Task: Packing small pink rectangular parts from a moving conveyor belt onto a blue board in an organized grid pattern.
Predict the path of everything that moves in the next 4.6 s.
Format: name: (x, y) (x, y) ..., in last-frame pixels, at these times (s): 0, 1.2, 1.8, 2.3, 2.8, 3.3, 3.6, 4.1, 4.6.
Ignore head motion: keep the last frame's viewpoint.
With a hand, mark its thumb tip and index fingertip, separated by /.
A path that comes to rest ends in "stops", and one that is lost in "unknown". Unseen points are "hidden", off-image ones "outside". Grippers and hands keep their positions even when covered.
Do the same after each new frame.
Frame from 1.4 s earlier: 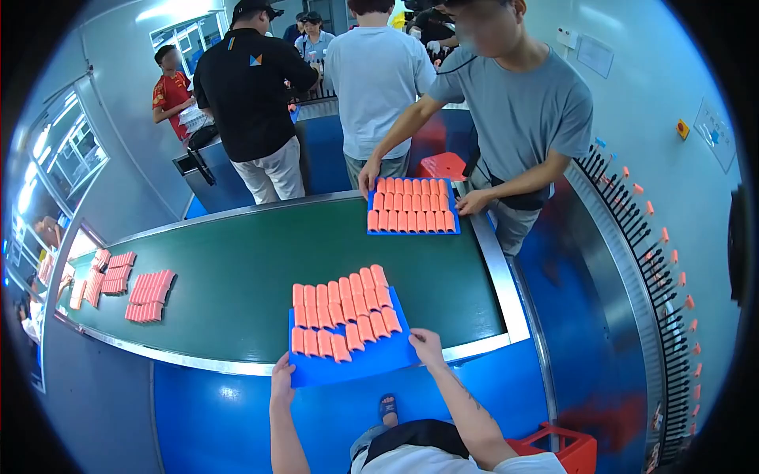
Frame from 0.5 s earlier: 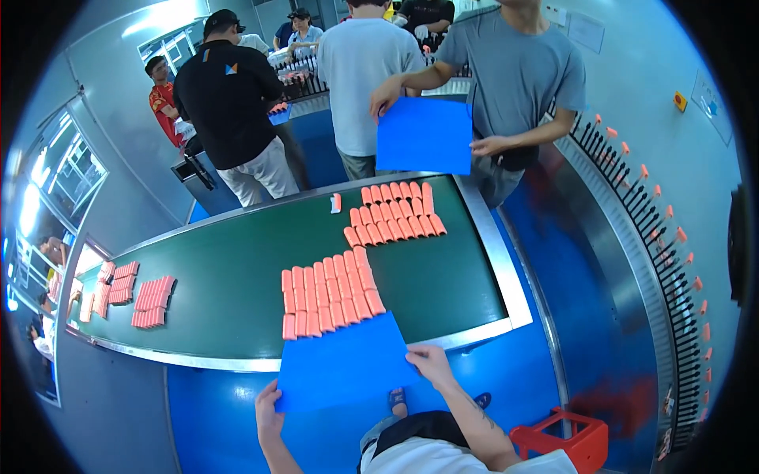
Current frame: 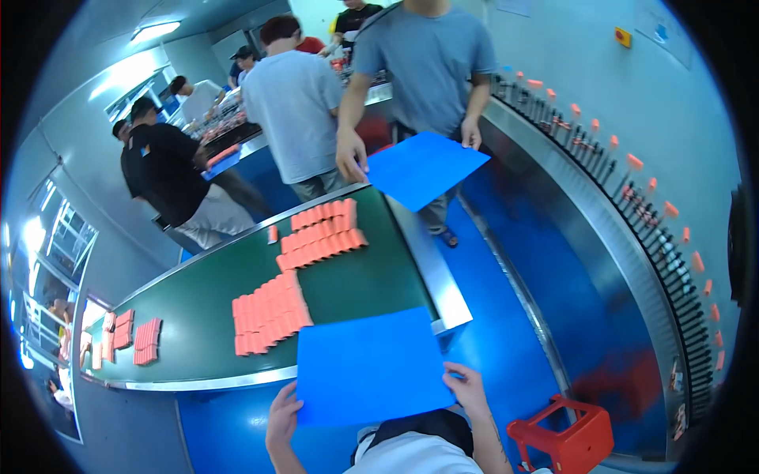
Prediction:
blue board: (370, 367) (623, 315) stops
pink part: hidden (715, 306) (715, 306) (705, 275) (674, 304) (661, 320) (664, 319) (658, 319) (658, 319)
pink part: hidden (711, 282) (711, 282) (698, 257) (666, 269) (666, 304) (668, 311) (665, 309) (662, 308)
pink part: hidden hidden hidden hidden hidden hidden (723, 323) (723, 323) (709, 302)
pink part: hidden hidden hidden hidden hidden hidden (716, 304) (716, 304) (702, 284)
left hand: (302, 405)/(296, 382) (607, 295)/(605, 288) (695, 290)/(694, 286) (688, 266)/(686, 257) (656, 273)/(659, 268) (657, 317)/(659, 307) (662, 317)/(662, 310) (684, 310)/(684, 306) (697, 288)/(698, 280)
right hand: (441, 378)/(441, 365) (639, 345)/(645, 348) (709, 307)/(711, 310) (700, 281)/(701, 281) (673, 303)/(674, 305) (661, 324)/(665, 324) (667, 322)/(669, 323) (701, 332)/(702, 332) (704, 309)/(706, 311)

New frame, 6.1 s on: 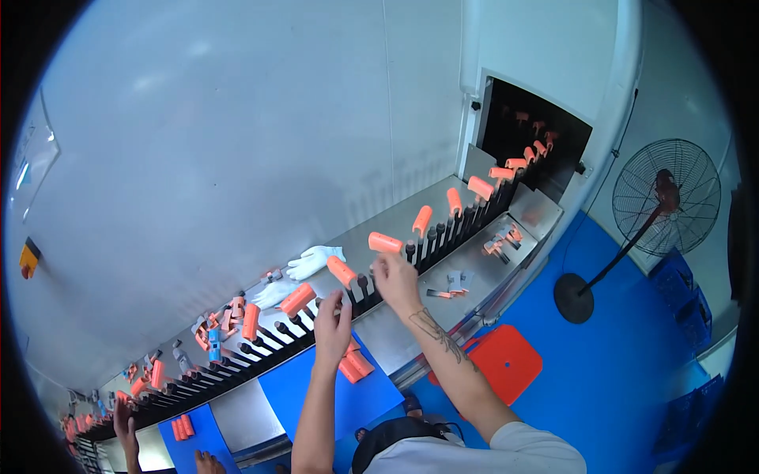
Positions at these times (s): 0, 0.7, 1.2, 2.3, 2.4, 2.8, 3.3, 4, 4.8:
pink part: (384, 243) (334, 269) (313, 374) (323, 359) stops
pink part: (342, 270) (245, 323) (303, 380) hidden hidden (314, 363) stops
pink part: hidden hidden hidden (380, 251) (362, 258) (324, 277) (338, 397) (339, 376) (339, 380)
pink part: hidden hidden hidden (337, 278) (331, 284) (285, 307) (321, 409) (327, 384) (328, 386)
pink part: hidden hidden hidden hidden hidden hidden hidden (395, 240) (315, 283)
pink part: hidden hidden hidden hidden hidden hidden hidden (353, 265) (284, 309)
left hand: (349, 304)/(342, 295) (257, 333)/(256, 330) (304, 394)/(301, 379) (330, 323)/(329, 305) (323, 302)/(322, 280) (287, 313)/(279, 318) (318, 416)/(315, 403) (328, 397)/(318, 382) (275, 324)/(268, 320)
right hand: (380, 266)/(381, 262) (330, 291)/(330, 283) (319, 385)/(317, 374) (384, 271)/(386, 263) (370, 268)/(372, 252) (331, 283)/(337, 280) (340, 410)/(337, 396) (345, 388)/(342, 375) (320, 290)/(319, 280)

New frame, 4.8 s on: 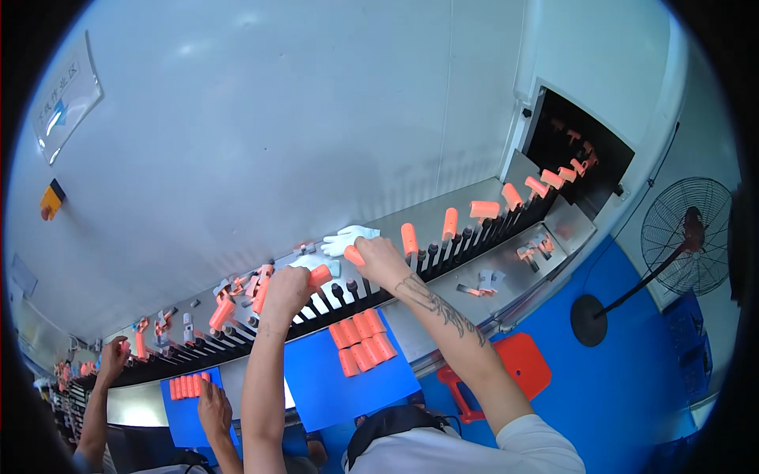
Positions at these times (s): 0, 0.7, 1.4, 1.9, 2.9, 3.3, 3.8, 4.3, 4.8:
pink part: (355, 255) (318, 347) (327, 341) stops
pink part: (319, 276) (306, 355) (316, 345) stops
pink part: hidden hidden hidden (402, 242) (335, 263) (330, 379) (337, 360) (337, 367) (337, 367)
pink part: hidden hidden hidden (352, 260) (290, 284) (315, 393) (324, 365) stops
pink part: hidden hidden hidden hidden hidden hidden hidden (392, 249) (336, 261)
pink part: hidden hidden hidden hidden hidden hidden hidden (342, 272) (289, 286)
left hand: (310, 289)/(303, 284) (311, 361)/(297, 355) (335, 372)/(329, 364) (343, 360)/(340, 353) (294, 292)/(287, 293) (308, 398)/(311, 385) (327, 379)/(316, 365) (330, 354)/(321, 334) (287, 294)/(282, 296)
right hand: (362, 261)/(362, 251) (318, 359)/(317, 349) (384, 344)/(387, 332) (413, 322)/(415, 311) (346, 268)/(352, 265) (337, 389)/(335, 378) (341, 384)/(335, 373) (396, 301)/(390, 285) (342, 263)/(350, 264)

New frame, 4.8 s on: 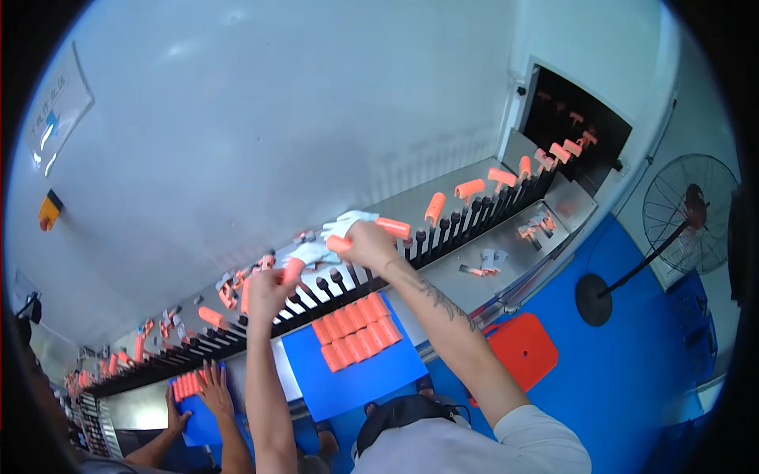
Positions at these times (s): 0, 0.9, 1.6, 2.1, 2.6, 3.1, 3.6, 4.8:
pink part: (338, 244) (306, 342) (314, 334) stops
pink part: (292, 271) (296, 347) (304, 338) stops
pink part: hidden hidden (408, 216) (359, 242) (338, 369) (316, 371) (325, 358) (325, 358)
pink part: hidden hidden (363, 237) (321, 259) (310, 388) (309, 380) (314, 363) (314, 363)
left hand: (290, 279)/(285, 282) (298, 354)/(287, 345) (336, 312)/(335, 300) (319, 275)/(308, 277) (304, 394)/(301, 380) (311, 388)/(298, 378) (311, 373)/(301, 364) (379, 385)/(382, 373)
right hand: (344, 245)/(352, 246) (306, 352)/(303, 344) (410, 265)/(406, 254) (363, 258)/(367, 245) (338, 374)/(330, 356) (318, 386)/(311, 376) (355, 362)/(355, 350) (403, 366)/(409, 351)

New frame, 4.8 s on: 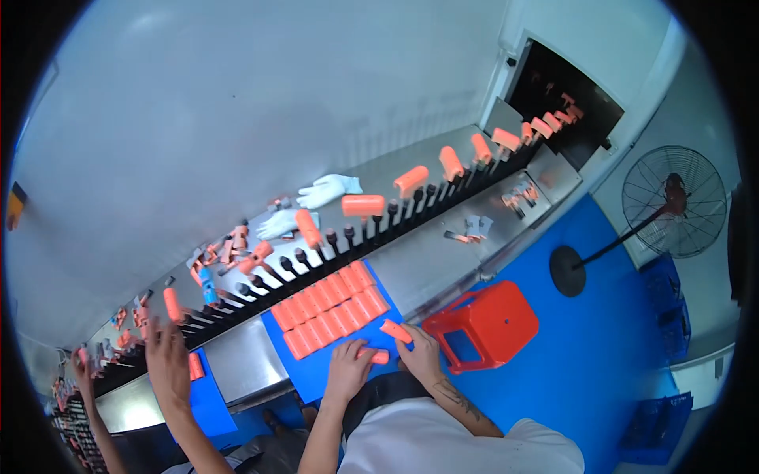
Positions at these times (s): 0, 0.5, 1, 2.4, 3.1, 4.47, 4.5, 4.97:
pink part: (374, 355) (380, 336) stops
pink part: hidden hidden hidden (350, 249) (361, 348) stops
pink part: hidden hidden hidden (253, 316) (344, 351) (351, 349) stops
pink part: hidden hidden hidden hidden hidden (347, 240) (347, 260) (336, 365)
pink part: hidden hidden hidden hidden hidden (256, 316) (275, 325) (320, 375)
left hand: (370, 366)/(372, 352) (376, 351)/(388, 337) (373, 318)/(380, 304) (264, 330)/(261, 322) (354, 368)/(352, 357) (272, 313)/(261, 303) (287, 331)/(277, 319) (323, 391)/(325, 377)
right hand: (393, 343)/(399, 326) (400, 337)/(403, 325) (419, 296)/(419, 288) (350, 276)/(349, 274) (368, 368)/(364, 357) (355, 254)/(352, 238) (351, 280)/(349, 262) (343, 384)/(334, 372)

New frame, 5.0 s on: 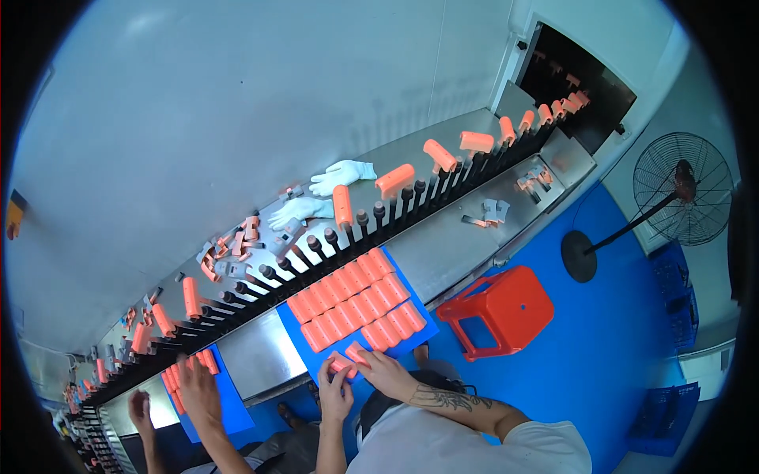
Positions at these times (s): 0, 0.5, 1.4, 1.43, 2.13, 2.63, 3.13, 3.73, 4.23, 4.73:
blue board: (358, 316) (358, 316) (358, 316) (358, 316) (358, 316) (356, 325) (372, 321) (382, 380) outside outside
pink part: (379, 262) (379, 262) (379, 262) (379, 262) (379, 262) (379, 267) (390, 262) (367, 321) (356, 467) outside
pink part: (369, 269) (369, 269) (369, 269) (369, 269) (369, 269) (367, 275) (379, 271) (363, 336) outside outside
pink part: (395, 288) (395, 288) (395, 288) (395, 288) (395, 288) (395, 293) (409, 287) (399, 333) (386, 454) outside
pink part: (384, 295) (384, 295) (384, 295) (384, 295) (384, 295) (383, 302) (398, 295) (395, 347) (392, 464) outside
pink part: (357, 276) (357, 276) (357, 276) (357, 276) (357, 276) (355, 283) (368, 279) (358, 351) outside outside
pink part: (345, 283) (345, 283) (345, 283) (345, 283) (345, 283) (341, 291) (357, 288) (353, 366) outside outside
pink part: (372, 302) (372, 302) (372, 302) (372, 302) (372, 302) (370, 310) (387, 303) (391, 362) (399, 473) outside
pink part: (361, 309) (361, 309) (361, 309) (361, 309) (361, 309) (359, 317) (376, 312) (388, 376) outside outside
pink part: (333, 289) (333, 289) (333, 289) (333, 289) (333, 289) (329, 297) (346, 296) (349, 379) outside outside
pink part: (321, 296) (321, 296) (321, 296) (321, 296) (321, 296) (318, 303) (335, 304) (344, 392) outside outside
pink part: (349, 316) (349, 316) (349, 316) (349, 316) (349, 316) (347, 323) (365, 320) (382, 388) outside outside
pink part: (337, 324) (337, 324) (337, 324) (337, 324) (337, 324) (335, 330) (354, 328) (378, 402) outside outside
pink part: (311, 302) (311, 302) (311, 302) (311, 302) (311, 302) (306, 311) (323, 311) (340, 405) outside outside
pink part: (299, 309) (299, 309) (299, 309) (299, 309) (299, 309) (301, 313) (315, 317) (335, 414) outside outside
pink part: (325, 331) (325, 331) (325, 331) (325, 331) (325, 331) (323, 337) (343, 336) (373, 414) outside outside
pink part: (313, 338) (313, 338) (313, 338) (313, 338) (313, 338) (315, 342) (332, 342) (369, 425) outside outside
pink part: (412, 316) (412, 316) (412, 316) (412, 316) (412, 316) (413, 322) (429, 311) (430, 344) (416, 438) outside
pink part: (400, 324) (400, 324) (400, 324) (400, 324) (400, 324) (401, 328) (418, 320) (425, 358) (421, 447) outside
pink part: (387, 332) (387, 332) (387, 332) (387, 332) (387, 332) (387, 338) (406, 330) (422, 373) (428, 459) outside
pink part: (375, 339) (375, 339) (375, 339) (375, 339) (375, 339) (373, 346) (393, 339) (418, 387) (433, 469) outside
pink part: (358, 354) (362, 334) (360, 347) (360, 347) (360, 347) (362, 352) (383, 347) (414, 399) outside outside
pink part: (342, 365) (347, 341) (347, 354) (347, 354) (347, 354) (350, 359) (371, 355) (408, 412) outside outside
pink part: hidden (441, 148) (384, 167) (393, 158) (323, 357) (341, 364) (359, 363) (403, 422) outside outside
pink part: hidden (393, 168) (335, 222) (331, 232) (312, 367) (329, 369) (347, 370) (398, 434) outside outside
left hand: (347, 382)/(349, 368) (357, 365)/(357, 354) (341, 229)/(335, 226) (335, 245)/(327, 237) (315, 372)/(299, 365) (306, 384)/(296, 377) (333, 385)/(318, 371) (396, 453)/(374, 453) outside outside
right hand: (367, 375)/(359, 362) (377, 357)/(369, 345) (394, 184)/(400, 177) (402, 181)/(404, 173) (327, 381)/(321, 368) (414, 318)/(420, 307) (432, 296)/(426, 298) (421, 333)/(415, 334) (406, 444)/(399, 444) outside

